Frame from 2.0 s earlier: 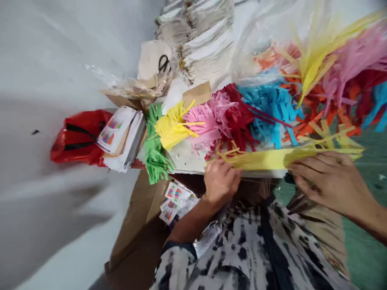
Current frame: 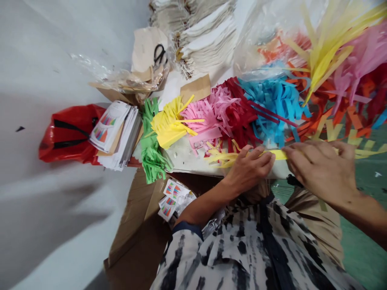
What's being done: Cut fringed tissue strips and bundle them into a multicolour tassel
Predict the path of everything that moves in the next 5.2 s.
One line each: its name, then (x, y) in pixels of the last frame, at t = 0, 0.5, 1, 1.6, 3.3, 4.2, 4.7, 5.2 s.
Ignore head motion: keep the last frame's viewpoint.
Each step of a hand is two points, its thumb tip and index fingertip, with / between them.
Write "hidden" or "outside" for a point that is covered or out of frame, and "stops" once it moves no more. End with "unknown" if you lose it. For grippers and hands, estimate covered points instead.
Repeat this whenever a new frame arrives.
yellow fringed tissue strip: (279, 154) (275, 156) (284, 154) (274, 153) (280, 153) (272, 152) (272, 149) (282, 153)
left hand: (266, 164)/(275, 157) (247, 160)/(254, 158) (271, 160)/(271, 158) (259, 157)/(255, 156) (269, 156)/(267, 155) (256, 150)/(248, 150) (270, 156)/(266, 154) (280, 162)/(278, 158)
right hand: (290, 160)/(284, 152) (299, 163)/(298, 158) (295, 157)/(297, 158) (295, 157)/(296, 153) unknown

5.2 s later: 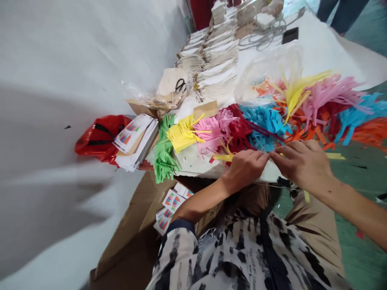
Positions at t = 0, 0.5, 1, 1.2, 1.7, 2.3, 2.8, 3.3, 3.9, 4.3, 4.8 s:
yellow fringed tissue strip: (270, 155) (267, 181) (267, 186) (263, 190) (260, 185) (231, 153) (230, 155) (235, 166) (239, 179) (243, 181) (250, 171)
left hand: (268, 160)/(267, 159) (280, 175)/(276, 173) (281, 171)/(277, 170) (279, 170)/(276, 170) (273, 168)/(267, 163) (238, 133)/(240, 133) (237, 132)/(238, 133) (243, 142)/(244, 145) (250, 153)/(249, 156) (259, 160)/(259, 161) (268, 169)/(267, 168)
right hand: (276, 155)/(273, 158) (282, 165)/(279, 162) (281, 167)/(276, 162) (281, 165)/(276, 159) (271, 160)/(271, 163) (256, 93)/(261, 94) (255, 96)/(264, 98) (251, 125)/(253, 123) (271, 154)/(268, 154) (271, 163)/(273, 158) (268, 170)/(272, 167)

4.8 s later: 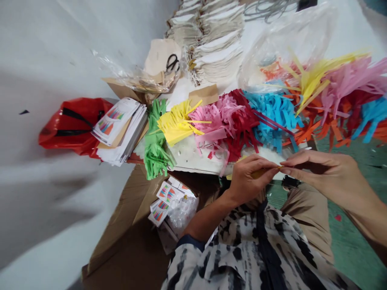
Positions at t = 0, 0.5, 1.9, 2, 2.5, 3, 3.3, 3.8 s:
yellow fringed tissue strip: (259, 172) (261, 173) (297, 162) hidden hidden hidden hidden hidden
green fringed tissue strip: hidden hidden hidden hidden (153, 144) (151, 146) (151, 147) (136, 150)
left hand: (284, 172)/(281, 170) (281, 172)/(279, 166) (287, 187)/(281, 190) (264, 186)/(262, 187) (143, 144)/(144, 139) (148, 141)/(150, 140) (143, 137)/(146, 136) (106, 118)/(108, 119)

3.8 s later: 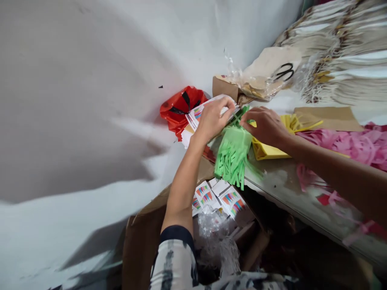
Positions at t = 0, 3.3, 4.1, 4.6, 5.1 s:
green fringed tissue strip: (235, 147) outside outside outside outside
left hand: (231, 107)/(230, 109) outside outside outside outside
right hand: (243, 122)/(241, 122) outside outside outside unknown

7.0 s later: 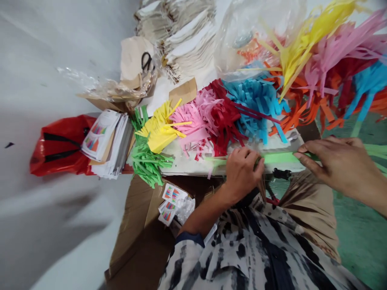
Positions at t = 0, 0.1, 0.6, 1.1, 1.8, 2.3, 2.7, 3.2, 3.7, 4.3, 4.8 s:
green fringed tissue strip: (279, 160) (279, 159) (277, 157) (290, 156) (277, 168) (277, 175) (275, 173) (280, 172) (276, 173) stops
left hand: (263, 158)/(257, 159) (262, 159)/(255, 160) (261, 156)/(255, 154) (274, 166)/(281, 158) (262, 181)/(266, 174) (263, 181)/(264, 177) (261, 172)/(254, 171) (263, 172)/(265, 166) (260, 179)/(264, 175) (271, 174)/(265, 169) (262, 167)/(256, 169)
right hand: (297, 157)/(300, 153) (296, 157)/(300, 153) (292, 155)/(301, 153) (316, 172)/(306, 159) (293, 182)/(291, 171) (299, 185)/(291, 181) (293, 178)/(297, 172) (296, 176)/(297, 165) (291, 179)/(289, 172) (291, 175)/(292, 170) (295, 172)/(300, 167)

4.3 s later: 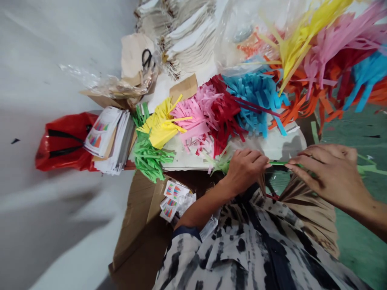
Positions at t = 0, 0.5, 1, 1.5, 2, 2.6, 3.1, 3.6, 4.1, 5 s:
green fringed tissue strip: (278, 163) (275, 163) (274, 166) (272, 180) (263, 205) (251, 186) (240, 178) (248, 175) (257, 183) (263, 175)
left hand: (270, 166)/(265, 162) (262, 160)/(255, 162) (269, 176)/(271, 166) (271, 185)/(273, 176) (277, 191)/(273, 184) (267, 176)/(257, 172) (252, 167)/(247, 160) (264, 162)/(259, 156) (275, 167)/(269, 163) (293, 173)/(285, 166)
right hand: (290, 167)/(291, 162) (293, 164)/(299, 159) (285, 173)/(280, 166) (282, 183)/(275, 175) (282, 177)/(280, 175) (268, 157)/(269, 154) (255, 136)/(255, 134) (267, 150)/(267, 148) (276, 156)/(275, 158) (295, 160)/(292, 164)

